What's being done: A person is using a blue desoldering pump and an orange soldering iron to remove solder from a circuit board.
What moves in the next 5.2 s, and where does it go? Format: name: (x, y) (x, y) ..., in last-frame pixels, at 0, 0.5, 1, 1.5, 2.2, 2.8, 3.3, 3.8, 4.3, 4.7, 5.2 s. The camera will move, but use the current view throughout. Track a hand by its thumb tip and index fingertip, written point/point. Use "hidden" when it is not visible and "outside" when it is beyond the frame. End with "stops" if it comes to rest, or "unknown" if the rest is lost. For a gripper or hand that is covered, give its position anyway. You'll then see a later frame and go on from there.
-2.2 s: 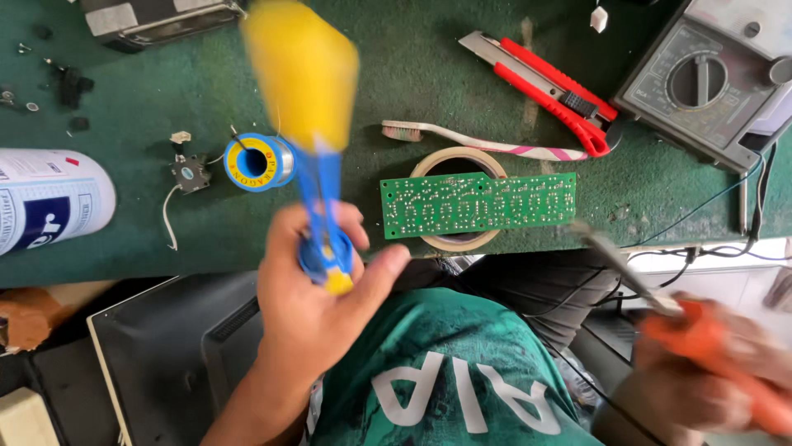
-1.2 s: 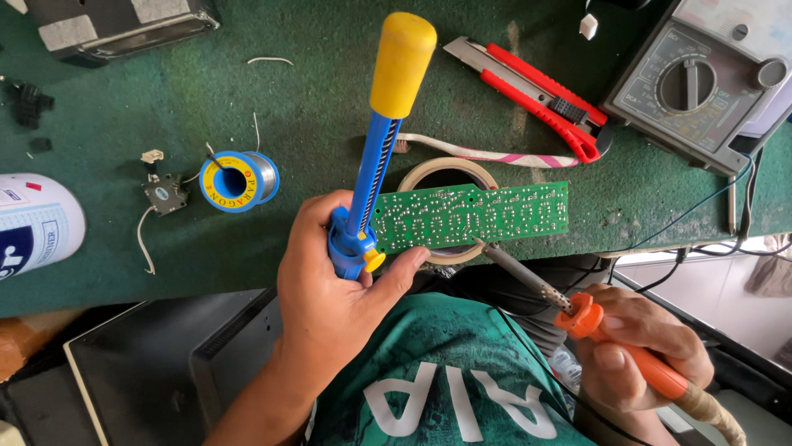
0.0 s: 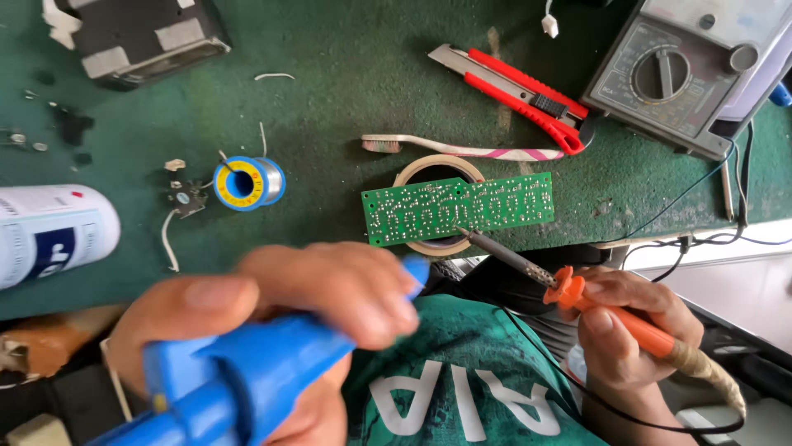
blue and yellow desoldering pump: (229, 390) (398, 322) (427, 323) (461, 341) (468, 358) (408, 282) (284, 410) (339, 367) (382, 363) (414, 359) (434, 365)
orange soldering iron: (582, 297) (577, 296) (575, 296) (576, 294) (719, 311) (725, 304) (587, 289) (580, 286) (578, 285) (576, 285) (581, 291)
left hand: (253, 306)/(350, 331) outside/(420, 202) outside/(443, 200) outside/(493, 225) (487, 431)/(454, 332) (418, 372)/(413, 268) outside/(308, 289) outside/(366, 242) outside/(409, 237) outside/(438, 237) (528, 442)/(479, 258)
right hand: (597, 312)/(598, 294) (591, 307)/(585, 284) (588, 304)/(582, 284) (588, 301)/(584, 282) outside/(757, 341) (738, 326)/(731, 314) (603, 300)/(602, 280) (595, 294)/(593, 275) (594, 294)/(593, 274) (589, 292)/(587, 273) (597, 296)/(593, 278)

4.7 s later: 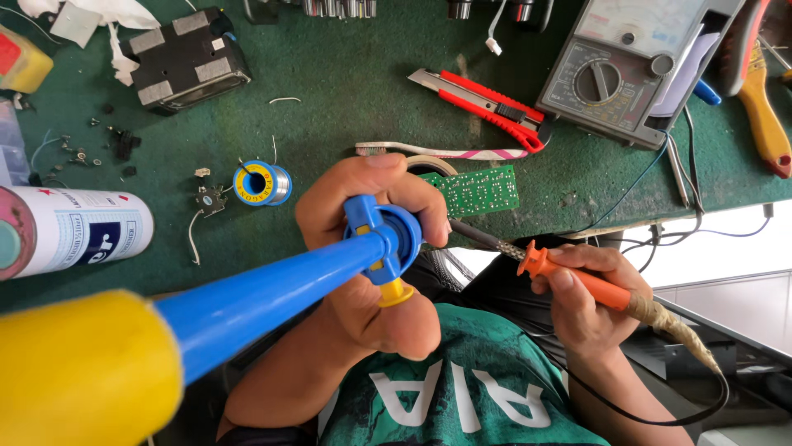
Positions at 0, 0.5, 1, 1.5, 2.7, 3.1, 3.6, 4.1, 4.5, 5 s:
blue and yellow desoldering pump: (368, 248) (383, 255) (465, 346) (442, 302) (295, 140) (303, 134) (327, 134) (175, 86) (459, 299) (409, 241)
orange soldering iron: (551, 268) (555, 272) (683, 300) (708, 256) (547, 242) (547, 240) (544, 241) (602, 229) (645, 231) (674, 191)
left hand: (416, 343)/(388, 172) (448, 303)/(417, 185) (480, 415)/(447, 325) (452, 362)/(435, 273) (315, 209)/(332, 76) (327, 202)/(345, 73) (362, 207)/(369, 82) (160, 138)/(227, 36) (469, 374)/(428, 282) (420, 285)/(394, 232)
right hand: (561, 272)/(562, 258) (568, 274)/(566, 261) (760, 361)/(733, 320) (701, 248)/(708, 278) (555, 246)/(560, 230) (555, 246)/(559, 231) (553, 243)/(559, 233) (617, 238)/(616, 227) (701, 277)/(679, 251) (688, 238)/(678, 197)

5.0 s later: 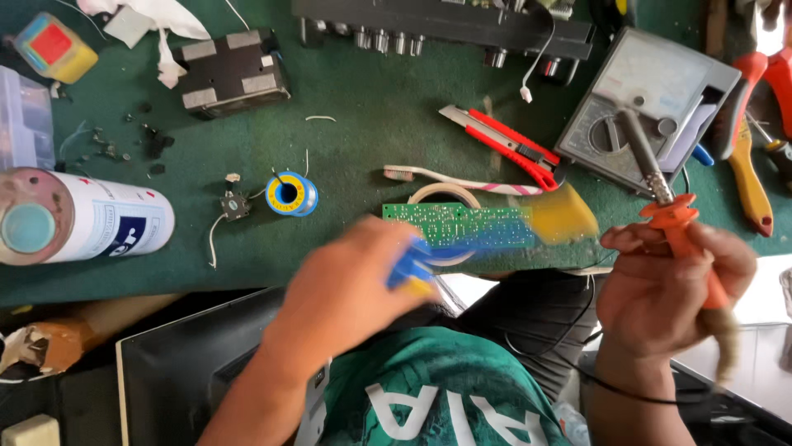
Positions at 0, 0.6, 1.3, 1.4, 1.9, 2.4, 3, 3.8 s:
blue and yellow desoldering pump: (427, 256) (375, 201) (296, 102) (328, 92) (321, 97) (354, 102) (374, 95) (419, 99)
orange soldering iron: (678, 229) (531, 192) (566, 249) (556, 240) (541, 240) (532, 248) stops
green circuit board: (455, 225) (448, 203) (449, 194) stops
roll of masking tape: (442, 223) (435, 202) (429, 194) stops
white and pink toothbrush: (462, 183) (462, 166) stops
left hand: (435, 301)/(413, 247) (422, 235)/(367, 204) (302, 184)/(328, 43) (340, 162)/(364, 44) (334, 165)/(351, 45) (379, 164)/(376, 57) (397, 153)/(401, 50) (442, 156)/(447, 65)
right hand: (691, 273)/(681, 236) (444, 239)/(507, 207) (570, 248)/(575, 241) (565, 236)/(566, 233) (547, 233)/(550, 234) (535, 249)/(540, 244) stops

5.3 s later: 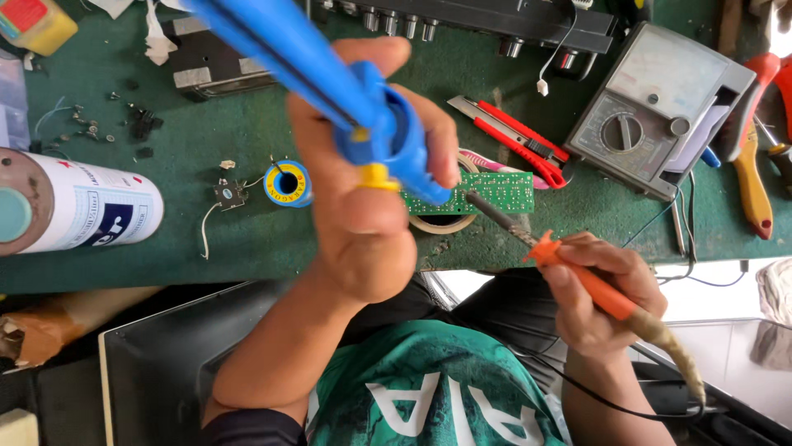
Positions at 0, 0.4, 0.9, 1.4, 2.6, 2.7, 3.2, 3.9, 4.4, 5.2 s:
blue and yellow desoldering pump: (363, 114) (427, 127) (448, 119) (465, 116) (490, 335) (504, 323) (385, 181) (398, 177) (284, 140) (387, 134)
orange soldering iron: (557, 260) (551, 254) (551, 250) (550, 250) (594, 315) (580, 298) (607, 282) (536, 277) stops
left hand: (382, 192)/(388, 68) (447, 213)/(441, 73) (471, 209)/(456, 63) (488, 206)/(474, 64) (507, 409)/(480, 298) (524, 406)/(490, 309) (417, 230)/(389, 171) (411, 209)/(389, 175) (283, 198)/(314, 120) (416, 215)/(404, 75)
right hand: (559, 264)/(570, 257) (551, 255)/(563, 251) (552, 254)/(564, 246) (552, 254)/(563, 245) (646, 359)/(628, 317) (621, 343)/(608, 302) (624, 304)/(631, 298) (545, 286)/(548, 276) (545, 281)/(548, 272) (544, 279)/(549, 272)

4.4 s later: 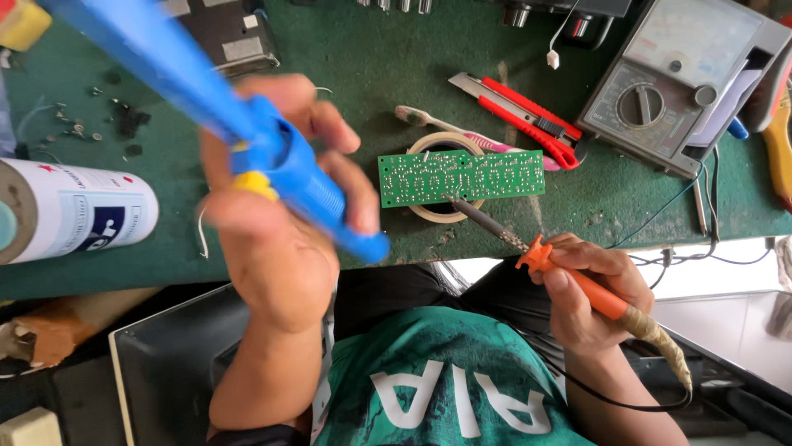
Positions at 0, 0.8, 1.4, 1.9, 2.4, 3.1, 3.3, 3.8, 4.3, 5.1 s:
blue and yellow desoldering pump: (257, 140) (373, 130) (304, 108) (371, 152) (369, 151) (277, 182) (351, 176) (389, 177) (400, 178) (297, 196)
orange soldering iron: (549, 264) (552, 263) (602, 238) (574, 186) (590, 179) (544, 271) (540, 270) (540, 266) (540, 266) (593, 274)
left hand: (256, 211)/(294, 113) (408, 229)/(392, 56) (399, 161)/(334, 88) (385, 203)/(382, 162) (390, 202)/(361, 196) (281, 319)/(334, 96) (364, 294)/(387, 92) (417, 282)/(431, 98) (431, 282)/(437, 101) (334, 273)/(334, 106)
right hand: (557, 271)/(560, 261) (556, 267)/(561, 260) (602, 267)/(609, 243) (530, 197)/(561, 199) (537, 183)/(576, 187) (558, 281)/(557, 265) (554, 279)/(550, 263) (554, 273)/(549, 259) (552, 272)/(548, 260) (616, 285)/(610, 265)

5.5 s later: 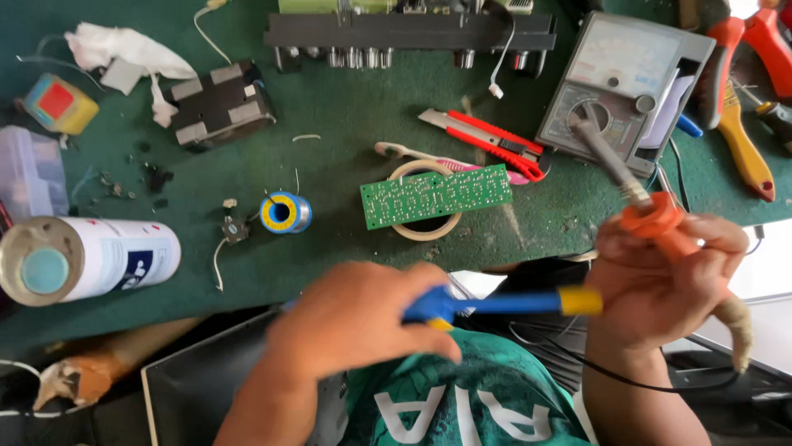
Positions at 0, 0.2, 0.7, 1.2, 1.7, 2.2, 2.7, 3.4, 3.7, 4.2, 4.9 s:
blue and yellow desoldering pump: (445, 304) (483, 325) (272, 192) (295, 213) (323, 209) (331, 208) (296, 239) (481, 320) (396, 224) (255, 132) (311, 131)
orange soldering iron: (662, 228) (552, 276) (607, 266) (523, 275) (524, 270) (521, 268) (555, 269) (535, 291) (664, 230) (525, 241) (519, 236)
left hand: (456, 352)/(428, 291) (502, 393)/(468, 301) (319, 267)/(319, 181) (315, 292)/(328, 154) (347, 279)/(349, 154) (353, 286)/(356, 156) (334, 291)/(311, 187) (501, 387)/(480, 297) (403, 310)/(398, 220) (258, 200)/(291, 85) (337, 197)/(333, 94)
right hand: (705, 259)/(684, 233) (583, 299)/(569, 275) (619, 273)/(625, 272) (529, 277)/(535, 269) (530, 273)/(534, 266) (524, 270)/(529, 265) (562, 275)/(565, 265) (574, 324)/(559, 292) (669, 245)/(676, 237) (531, 238)/(540, 234) (524, 233)/(530, 231)

